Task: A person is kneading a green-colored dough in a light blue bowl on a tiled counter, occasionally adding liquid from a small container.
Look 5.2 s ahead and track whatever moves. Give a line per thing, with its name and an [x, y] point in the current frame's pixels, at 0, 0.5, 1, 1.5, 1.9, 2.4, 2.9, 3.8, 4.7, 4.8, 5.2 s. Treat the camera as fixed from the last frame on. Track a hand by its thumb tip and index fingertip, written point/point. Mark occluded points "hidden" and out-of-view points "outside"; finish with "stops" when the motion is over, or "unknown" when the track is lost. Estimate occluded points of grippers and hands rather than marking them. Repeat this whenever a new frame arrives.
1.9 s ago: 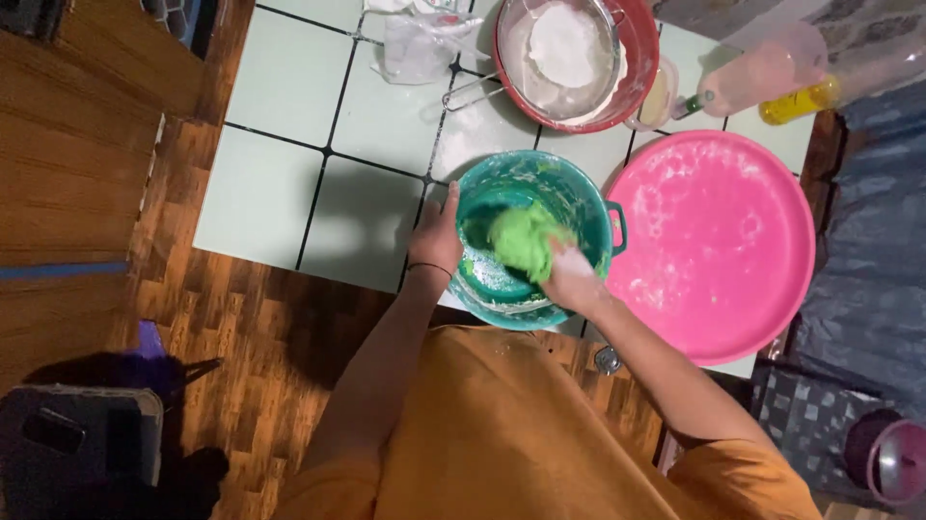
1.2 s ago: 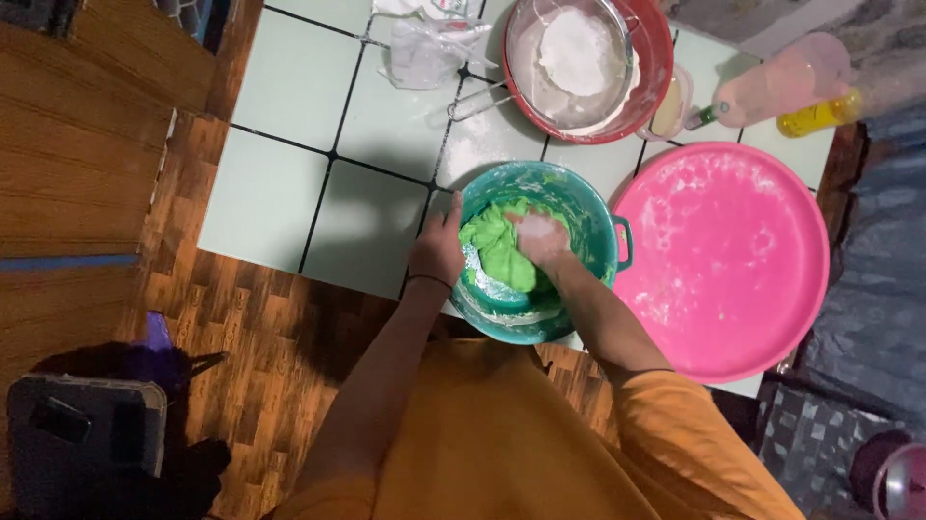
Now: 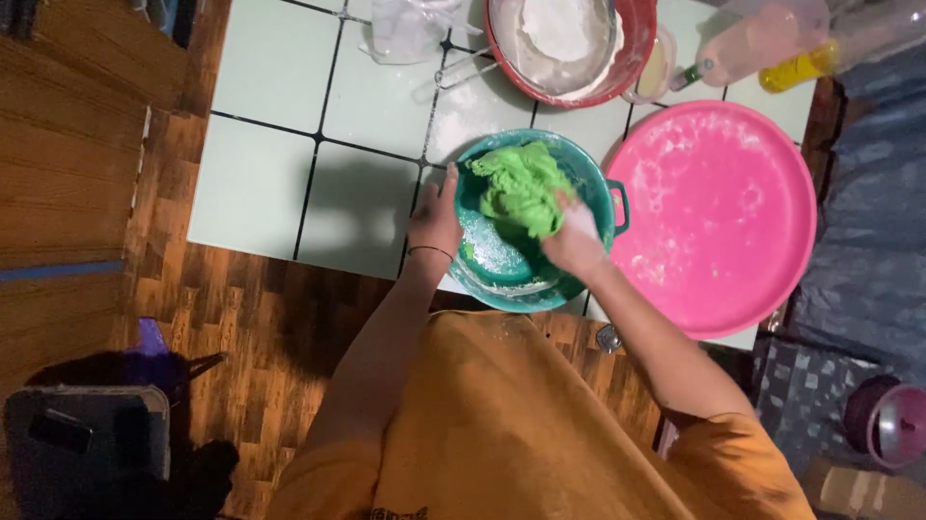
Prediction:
green dough: [522, 188] [509, 231] [493, 211] [499, 207] [498, 217] [500, 220] [500, 209] [507, 221] [513, 221] [510, 211] [494, 205]
right hand: [528, 223]/[535, 199] [508, 270]/[516, 245] [501, 194]/[516, 205] [480, 220]/[483, 221] [511, 224]/[506, 213] [517, 191]/[526, 197] [474, 216]/[488, 207] [484, 217]/[489, 208] [523, 268]/[527, 238] [517, 244]/[515, 220] [499, 184]/[509, 199]

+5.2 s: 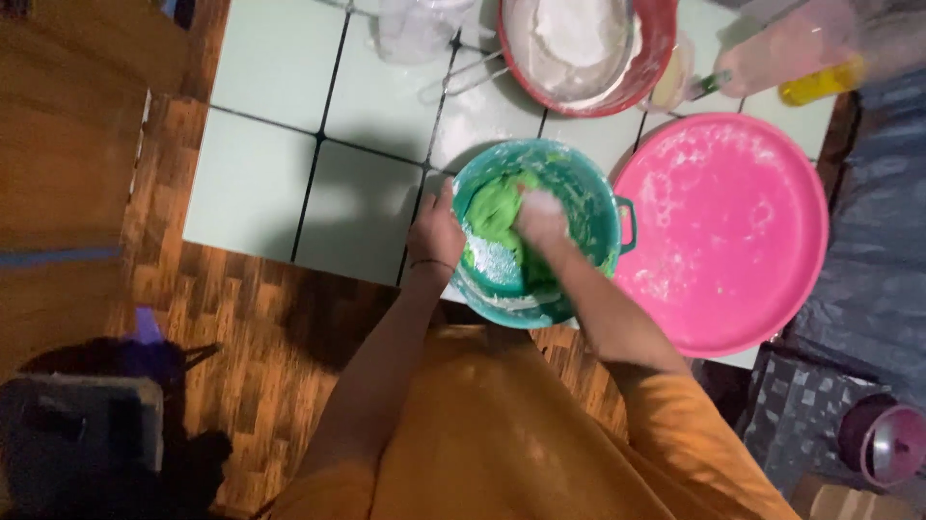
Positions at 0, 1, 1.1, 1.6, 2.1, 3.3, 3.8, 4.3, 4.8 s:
green dough: [501, 209] [515, 258] [510, 266] [493, 248] [516, 210] [518, 226] [510, 236] [516, 221] [507, 234]
right hand: [506, 188]/[516, 203] [494, 286]/[508, 282] [505, 279]/[516, 276] [503, 251]/[511, 229] [533, 268]/[538, 244] [533, 271]/[530, 249] [497, 239]/[510, 218] [533, 226]/[537, 207] [530, 278]/[537, 272]

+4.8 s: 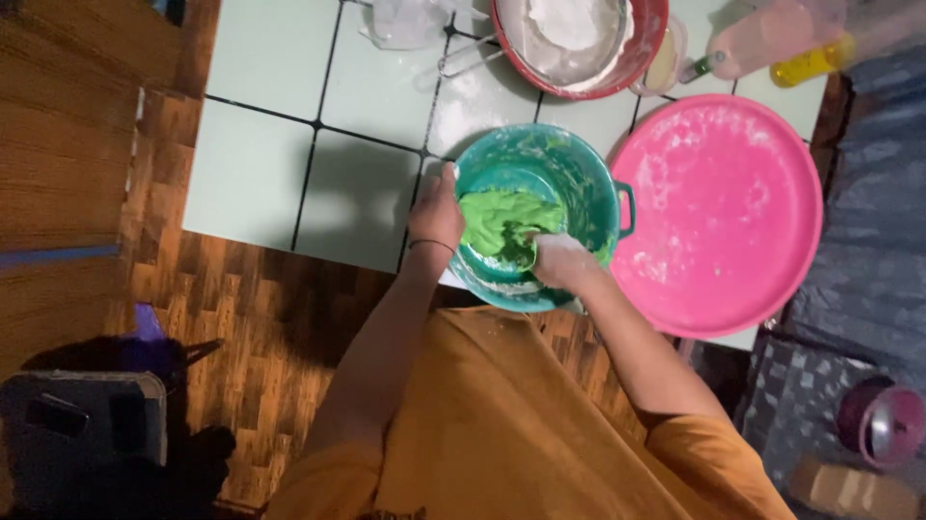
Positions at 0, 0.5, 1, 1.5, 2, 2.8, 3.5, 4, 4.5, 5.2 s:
green dough: [506, 224] [494, 210] [544, 178] [514, 229] [503, 213] [514, 231] [559, 187] [521, 220] [510, 216] [523, 225]
right hand: [529, 268]/[537, 262] [509, 210]/[513, 183] [559, 222]/[571, 192] [514, 271]/[515, 237] [517, 196]/[523, 188] [557, 266]/[553, 248] [570, 196]/[580, 175] [557, 275]/[556, 249] [511, 206]/[509, 177] [560, 265]/[559, 237]

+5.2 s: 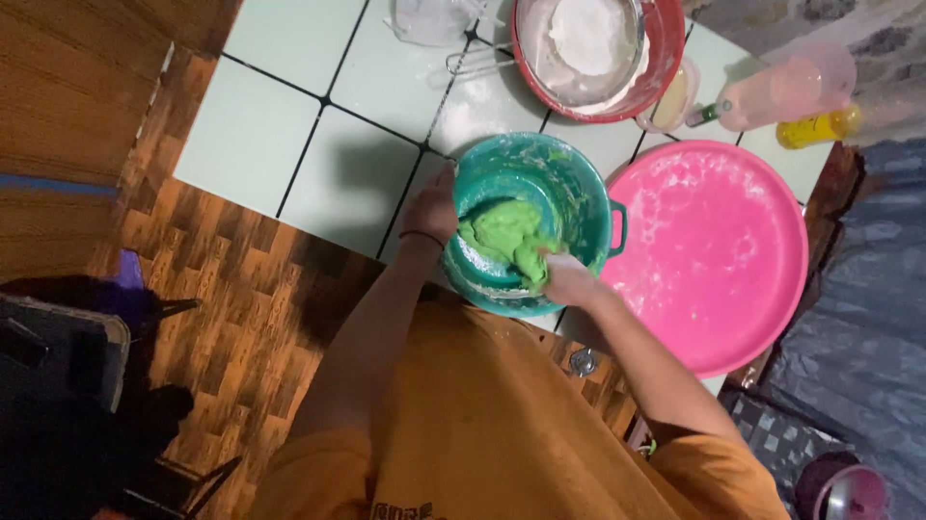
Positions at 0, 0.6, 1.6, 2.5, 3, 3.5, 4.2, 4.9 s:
green dough: [508, 237] [489, 214] [503, 236] [529, 206] [501, 244] [497, 245] [492, 230] [506, 234]
left hand: [443, 206]/[450, 164] [441, 201]/[451, 169] [445, 206]/[451, 164] [445, 204]/[450, 165] [440, 203]/[446, 164] [439, 204]/[447, 167] [442, 203]/[448, 165] [496, 230]/[501, 201]
right hand: [538, 283]/[541, 255] [480, 210]/[496, 207] [535, 280]/[544, 266] [539, 245]/[550, 224] [527, 202]/[534, 208] [518, 263]/[522, 248] [510, 240]/[511, 232] [530, 275]/[517, 247]

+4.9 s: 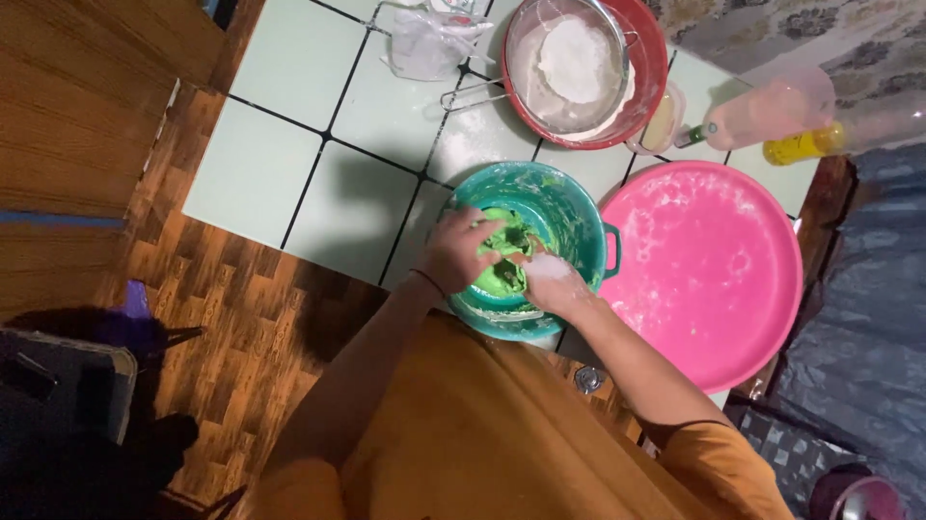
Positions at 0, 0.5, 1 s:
left hand: [494, 251]/[497, 224] [527, 264]/[529, 256] [536, 274]/[539, 247]
right hand: [529, 293]/[514, 266] [557, 301]/[533, 279] [559, 309]/[531, 285]

